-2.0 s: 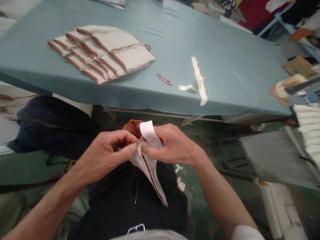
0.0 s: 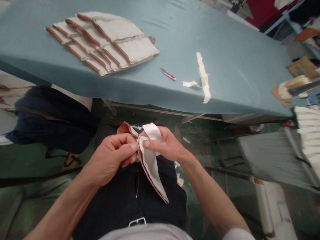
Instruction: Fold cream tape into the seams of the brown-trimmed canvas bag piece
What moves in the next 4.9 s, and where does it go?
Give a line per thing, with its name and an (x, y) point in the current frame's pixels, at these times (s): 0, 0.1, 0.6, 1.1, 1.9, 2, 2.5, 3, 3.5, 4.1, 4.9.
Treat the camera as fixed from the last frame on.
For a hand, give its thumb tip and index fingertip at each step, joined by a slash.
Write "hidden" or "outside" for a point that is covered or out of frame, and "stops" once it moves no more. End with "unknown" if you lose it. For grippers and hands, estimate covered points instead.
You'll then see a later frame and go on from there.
brown-trimmed canvas bag piece: (147, 163) (148, 164) (148, 164) (147, 164) (146, 171) (146, 174) (144, 161) (140, 160) (142, 153) (129, 147) (105, 112)
cream tape strip: (151, 132) (154, 133) (158, 137) (150, 140) (149, 156) (149, 158) (157, 158) (156, 150) hidden hidden hidden
left hand: (143, 149)/(131, 156) (142, 151)/(134, 159) (141, 150)/(137, 163) (138, 150)/(134, 159) (137, 165)/(133, 178) (137, 168)/(132, 182) (135, 155)/(128, 162) (132, 155)/(122, 163) (135, 149)/(126, 162) (125, 156)/(126, 159) (107, 122)/(109, 140)
right hand: (137, 149)/(143, 143) (137, 155)/(143, 147) (144, 153)/(154, 155) (145, 150)/(149, 152) (147, 162)/(145, 163) (148, 164)/(146, 165) (142, 137)/(141, 140) (152, 145)/(153, 142) (159, 138)/(159, 143) (145, 162)/(143, 166) (97, 142)/(132, 144)

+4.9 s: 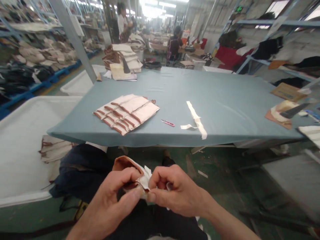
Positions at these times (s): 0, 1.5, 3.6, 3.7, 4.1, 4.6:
brown-trimmed canvas bag piece: (139, 177) (162, 187) hidden (147, 155) (139, 159) (142, 174)
pink thread snips: (168, 123) (168, 123) (166, 120) (164, 119) (157, 158) (162, 168)
left hand: (141, 184)/(141, 194) (156, 179)/(155, 191) unknown
right hand: (140, 198)/(153, 196) (158, 179)/(160, 176) (165, 121)/(167, 121) (165, 121)/(165, 122) (154, 159)/(157, 163) (155, 169)/(156, 176)

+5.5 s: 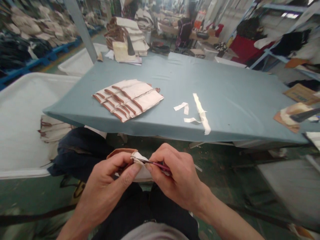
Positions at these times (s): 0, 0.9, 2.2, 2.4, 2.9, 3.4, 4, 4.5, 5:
brown-trimmed canvas bag piece: (140, 168) (153, 187) (154, 185) (148, 186) (146, 158) (150, 159) (143, 172) (144, 182) (137, 177)
pink thread snips: (156, 165) (155, 162) (158, 159) (181, 115) (168, 112) stops
left hand: (139, 162)/(140, 168) (145, 163)/(142, 177) (151, 161)/(147, 175) (158, 177)/(151, 188) (145, 151)/(140, 163) (144, 147)/(141, 162) (138, 159)/(138, 169) (134, 169)/(132, 182) (131, 165)/(130, 182)
right hand: (150, 162)/(151, 171) (153, 162)/(154, 168) (154, 160)/(154, 165) (181, 116)/(178, 125) (165, 113)/(168, 111) (151, 127)/(153, 128) (139, 161)/(145, 163) (139, 172)/(145, 174) (140, 164)/(147, 167)

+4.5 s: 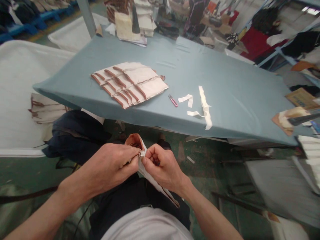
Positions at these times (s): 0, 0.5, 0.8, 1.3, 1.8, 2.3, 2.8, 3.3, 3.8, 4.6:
brown-trimmed canvas bag piece: (146, 170) (141, 165) (145, 166) (148, 167) (148, 166) (145, 169) (142, 171) (144, 171) (148, 180) (149, 181)
left hand: (136, 157)/(134, 169) (135, 153)/(133, 170) (137, 153)/(134, 169) (145, 154)/(139, 168) (142, 155)/(141, 167) (135, 165)/(136, 178) (136, 166)/(137, 176) (135, 163)/(134, 173) (137, 162)/(137, 176) (140, 165)/(138, 174)
right hand: (142, 160)/(147, 163) (144, 153)/(150, 156) (136, 158)/(147, 156) (143, 156)/(148, 157) (142, 155)/(148, 157) (148, 158)/(140, 159) (146, 161)/(143, 166) (145, 161)/(147, 165) (137, 164)/(150, 167) (145, 164)/(157, 164)

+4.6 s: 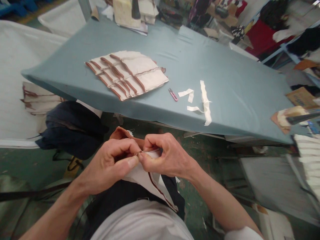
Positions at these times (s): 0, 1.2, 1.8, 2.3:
brown-trimmed canvas bag piece: (145, 175) (142, 175) (146, 178) (149, 168)
left hand: (136, 158)/(134, 168) (138, 157)/(127, 167) (135, 150)/(125, 162) (136, 151)/(138, 162)
right hand: (141, 158)/(154, 158) (138, 164)/(147, 162) (126, 165)/(143, 156) (140, 152)/(147, 153)

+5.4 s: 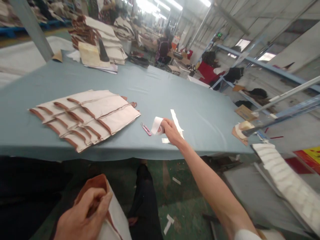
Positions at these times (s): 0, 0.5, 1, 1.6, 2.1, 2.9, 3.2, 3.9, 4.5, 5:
brown-trimmed canvas bag piece: (107, 210) outside outside outside outside outside outside (101, 227) outside outside
cream tape strip: (157, 125) hidden hidden hidden hidden hidden hidden outside hidden hidden
left hand: (107, 195)/(103, 199) (109, 219)/(110, 174) (96, 234)/outside (76, 216)/(61, 236) (56, 204)/(38, 223) outside/(102, 238) outside/(114, 230) outside outside outside
right hand: (157, 117)/(156, 128) outside/(128, 232) outside outside outside outside outside outside outside outside/(126, 236)

